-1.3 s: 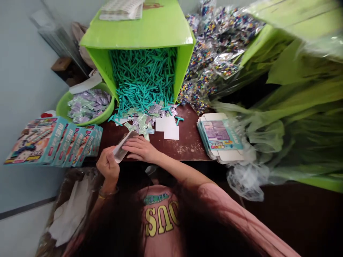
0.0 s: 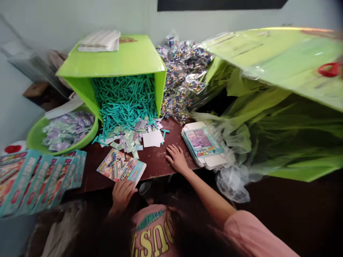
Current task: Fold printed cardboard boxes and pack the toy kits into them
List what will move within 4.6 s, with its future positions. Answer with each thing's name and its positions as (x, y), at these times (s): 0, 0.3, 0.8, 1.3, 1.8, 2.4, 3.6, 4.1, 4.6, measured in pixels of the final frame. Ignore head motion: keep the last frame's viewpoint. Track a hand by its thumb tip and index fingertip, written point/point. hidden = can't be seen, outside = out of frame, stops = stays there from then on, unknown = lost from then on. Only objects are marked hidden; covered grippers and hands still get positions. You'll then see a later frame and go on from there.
printed teal toy box: (121, 168) (110, 159) (105, 160) stops
clear bag of colorful beads: hidden hidden (146, 156) (149, 155) (141, 157) (133, 166) (128, 188) (136, 173) (127, 188)
black plastic pegboard: hidden hidden hidden hidden (135, 146) (127, 158) (123, 177) (135, 163) (131, 170)
left hand: (136, 187)/(135, 184) (127, 174)/(122, 166) (144, 153)/(144, 149) (148, 147)/(148, 148) (135, 147)/(134, 147) (128, 159)/(127, 156) (123, 180)/(123, 171) (129, 162)/(130, 157) (121, 163)/(127, 159)
right hand: (167, 155)/(166, 148) (168, 131)/(168, 125) unknown

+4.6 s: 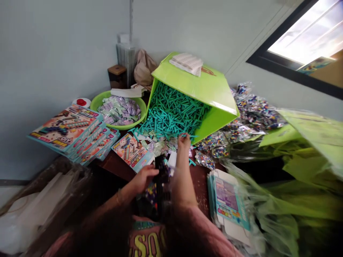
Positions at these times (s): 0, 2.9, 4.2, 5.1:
clear bag of colorful beads: (152, 194) (136, 193) (136, 185) (149, 190)
black plastic pegboard: (162, 180) (130, 187) (129, 170) (153, 174)
teal T-shaped tool: hidden (181, 135) (138, 169) (159, 180)
left hand: (158, 168)/(161, 167) (129, 180)/(134, 178) (132, 174)/(132, 167) (152, 180)/(150, 166)
right hand: (181, 124)/(179, 125) (177, 134)/(175, 135) (144, 177)/(139, 169) (160, 183)/(157, 173)

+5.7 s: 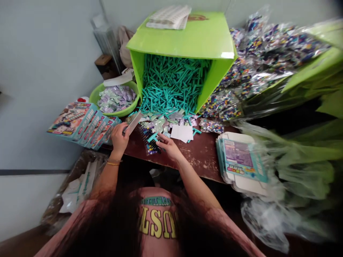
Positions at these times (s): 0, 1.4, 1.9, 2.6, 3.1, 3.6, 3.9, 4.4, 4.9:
printed teal toy box: (132, 125) (133, 131) (149, 140) (150, 140) (145, 145) (144, 144) (146, 144) (36, 101) hidden
clear bag of colorful beads: (151, 146) (139, 137) hidden hidden hidden hidden hidden hidden hidden
black plastic pegboard: (146, 134) (135, 135) hidden hidden hidden hidden hidden hidden hidden
teal T-shaped tool: (153, 138) (132, 137) hidden hidden hidden hidden hidden hidden hidden
left hand: (129, 129)/(129, 126) (124, 138)/(130, 136) (124, 137)/(136, 131) (131, 138)/(135, 134) (133, 138)/(136, 133) (129, 145)/(133, 136) (141, 150)/(138, 141) (41, 116)/(10, 107) (146, 140)/(143, 133)
right hand: (156, 143)/(156, 133) (144, 137)/(142, 133) (160, 135)/(158, 130) (164, 132)/(158, 127) (147, 140)/(138, 135) (147, 143)/(141, 139) (151, 146)/(142, 141) (173, 143)/(172, 136) (222, 160)/(232, 153)

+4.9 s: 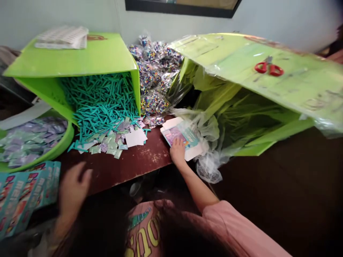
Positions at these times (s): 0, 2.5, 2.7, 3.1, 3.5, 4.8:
second printed teal toy box: (182, 138) (111, 242) (118, 229) (118, 223) (116, 218) (95, 175)
second white paper card: hidden hidden hidden (132, 145) (132, 145) (133, 138)
left hand: (95, 172)/(90, 166) (98, 211)/(100, 210) (104, 202)/(108, 195) (101, 209)/(106, 201) (98, 209)/(99, 203) (86, 189)/(92, 177)
right hand: (173, 145)/(175, 137) (105, 206)/(107, 196) (110, 197)/(110, 195) (118, 202)/(110, 198) (119, 198)/(115, 186) (138, 143)/(137, 142)

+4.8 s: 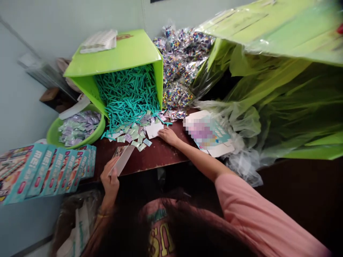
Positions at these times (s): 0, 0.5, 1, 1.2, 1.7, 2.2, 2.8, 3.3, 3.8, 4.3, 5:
second printed teal toy box: (121, 158) (118, 159) (119, 159) (119, 158) (108, 156) (120, 157) (125, 161) (113, 154) stops
second white paper card: (154, 130) (152, 131) (154, 130) (154, 130) (106, 158) hidden hidden hidden hidden hidden hidden
second clear bag of colorful beads: hidden hidden hidden hidden hidden hidden hidden (146, 145) (148, 149) (153, 142) (146, 151)
second black plastic pegboard: hidden hidden hidden hidden hidden hidden hidden hidden hidden (216, 89) (141, 149)
left hand: (115, 167)/(119, 159) (107, 165)/(112, 160) (108, 166)/(113, 160) (106, 164)/(112, 159) (95, 163)/(104, 156) (105, 165)/(113, 158) (135, 174)/(139, 167) (144, 138)/(146, 135) (149, 148)/(150, 143) (156, 150)/(154, 151) (144, 149)/(146, 147)
right hand: (159, 135)/(158, 134) (154, 135)/(153, 131) (156, 133)/(158, 135) (155, 125)/(159, 130) (120, 155)/(116, 152) (161, 169)/(155, 168) (155, 145)/(152, 140) (150, 149)/(146, 142) (217, 95)/(217, 93) (217, 91)/(218, 91) (148, 144)/(146, 139)

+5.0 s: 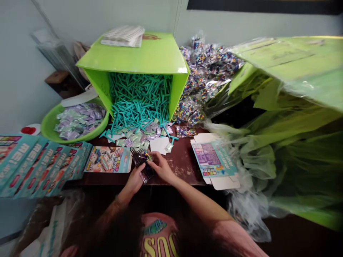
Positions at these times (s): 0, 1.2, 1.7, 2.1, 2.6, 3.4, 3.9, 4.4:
second printed teal toy box: (108, 159) (108, 159) (109, 158) (119, 157) (123, 161) (124, 166) (122, 168) (122, 169)
second clear bag of colorful beads: (146, 166) (154, 166) (137, 157) hidden hidden hidden hidden hidden
second black plastic pegboard: (141, 161) (151, 157) (139, 158) (136, 157) (121, 166) hidden hidden hidden
second teal T-shaped tool: hidden (154, 157) (132, 161) hidden hidden hidden hidden hidden
left hand: (145, 163)/(147, 159) (146, 171)/(136, 155) (120, 167)/(120, 155) (129, 168)/(132, 158) (106, 161)/(114, 157) (112, 158)/(116, 153) (102, 168)/(106, 159) (108, 174)/(105, 166)
right hand: (150, 158)/(149, 152) (157, 164)/(157, 154) (135, 162)/(134, 151) (134, 155)/(132, 149) (133, 151)/(134, 136) (128, 159)/(115, 155) (123, 161)/(114, 160) (124, 177)/(116, 168)

